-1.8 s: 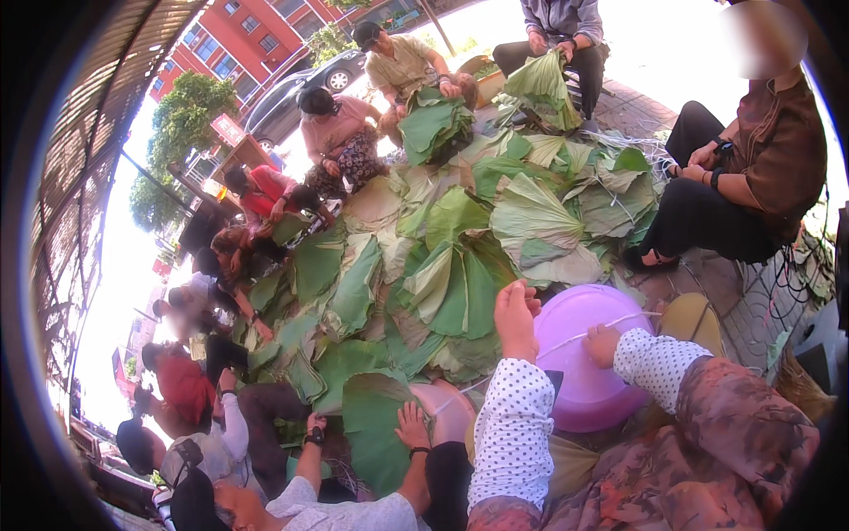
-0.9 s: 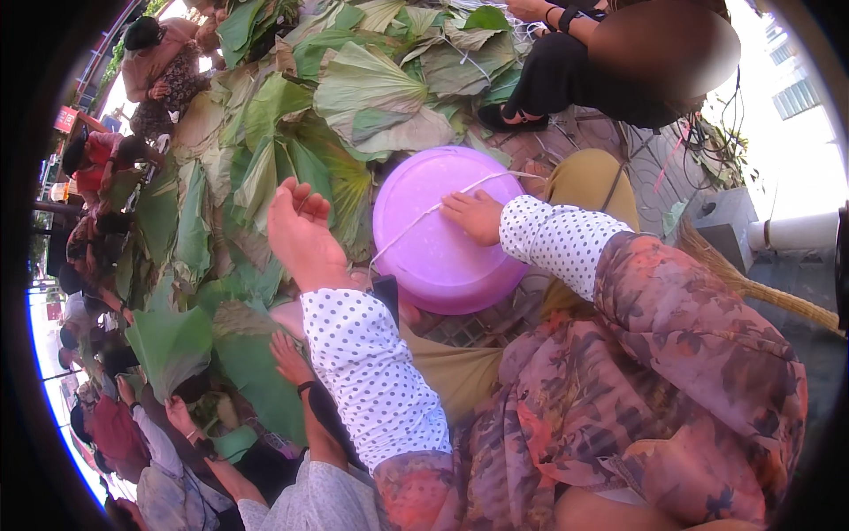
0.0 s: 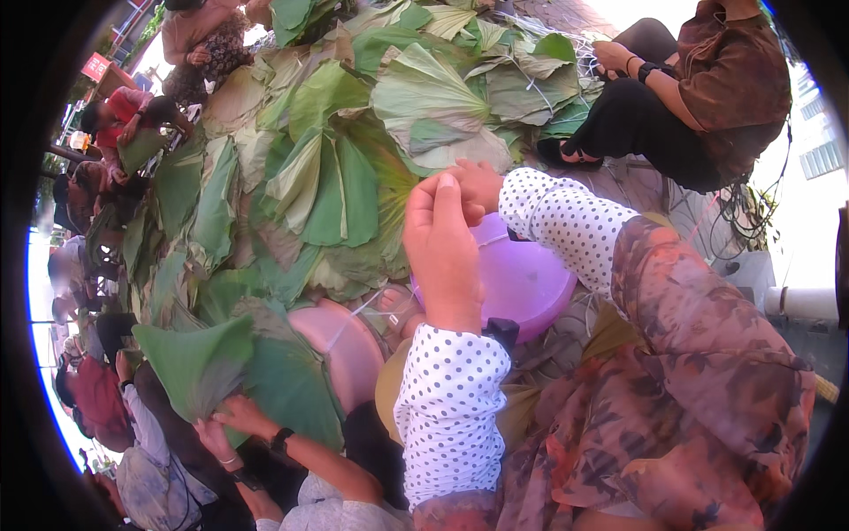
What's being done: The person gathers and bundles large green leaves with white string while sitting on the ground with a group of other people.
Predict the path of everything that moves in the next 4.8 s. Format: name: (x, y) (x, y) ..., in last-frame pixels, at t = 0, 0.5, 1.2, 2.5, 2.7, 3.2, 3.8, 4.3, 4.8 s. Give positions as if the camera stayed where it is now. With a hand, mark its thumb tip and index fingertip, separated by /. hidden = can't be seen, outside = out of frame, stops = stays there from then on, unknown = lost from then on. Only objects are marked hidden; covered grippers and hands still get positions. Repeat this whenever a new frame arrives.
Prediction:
large torn yellow-green lotus leaf: (389, 190) (389, 190) (376, 206) (515, 212) (515, 215) (516, 215) (543, 249) (547, 236) (539, 242)
left hand: (443, 179)/(453, 176) (492, 178)/(507, 174) (447, 180)/(466, 171) (393, 163)/(350, 170) (342, 172)/(350, 178) (320, 191)/(337, 209) (403, 184)/(371, 167) (382, 196)/(379, 190) (376, 187)/(365, 188)
right hand: (458, 203)/(441, 177) (422, 203)/(422, 202) (380, 182)/(387, 182) (562, 152)/(550, 156) (566, 156)/(554, 162) (567, 157)/(558, 161) (570, 184)/(569, 183) (575, 172)/(575, 168) (571, 178)/(571, 175)

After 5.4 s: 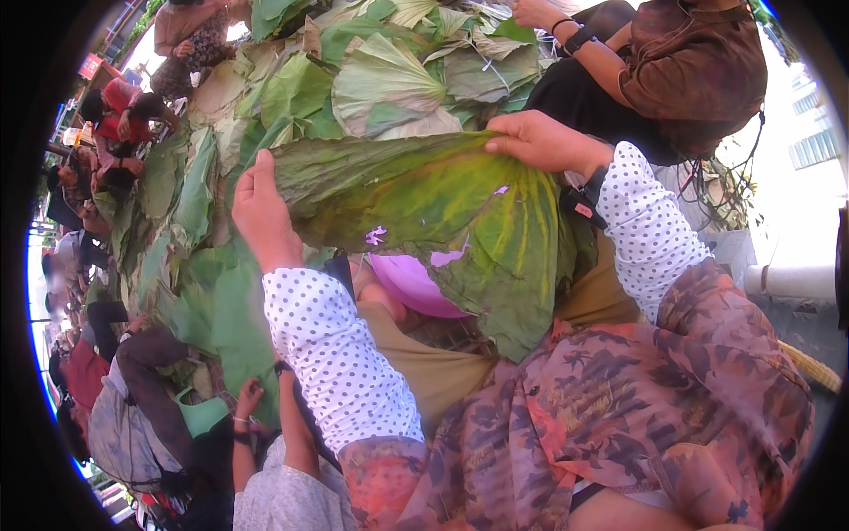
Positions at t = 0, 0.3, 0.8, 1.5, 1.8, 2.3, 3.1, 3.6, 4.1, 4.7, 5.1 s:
large torn yellow-green lotus leaf: (458, 212) (458, 215) (455, 162) (446, 171) (444, 171) (447, 160) (452, 164) (462, 151) (466, 127) (448, 106) (480, 121)
left hand: (263, 152)/(273, 161) (260, 158)/(267, 172) (285, 147)/(289, 152) (328, 152)/(331, 149) (376, 156)/(367, 151) (346, 169)/(343, 165) (350, 157)/(358, 166) (355, 158)/(372, 168) (342, 175)/(351, 170) (432, 183)/(427, 181) (503, 238)/(503, 245)
right hand: (490, 147)/(495, 145) (489, 151)/(492, 150) (515, 98)/(507, 106) unknown

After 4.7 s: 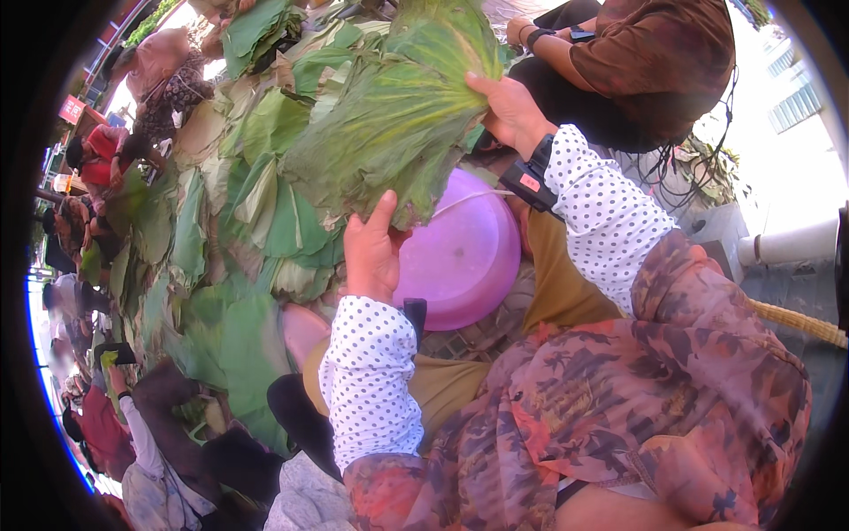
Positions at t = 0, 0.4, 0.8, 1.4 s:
large torn yellow-green lotus leaf: (398, 117) (431, 127) (446, 107) (436, 98)
left hand: (388, 191)/(386, 192) (465, 236)/(468, 245) (505, 254)/(504, 266) (429, 223)/(429, 217)
right hand: (469, 73)/(463, 69) (495, 73)/(491, 70) (498, 72)/(495, 70) (500, 64)/(491, 60)

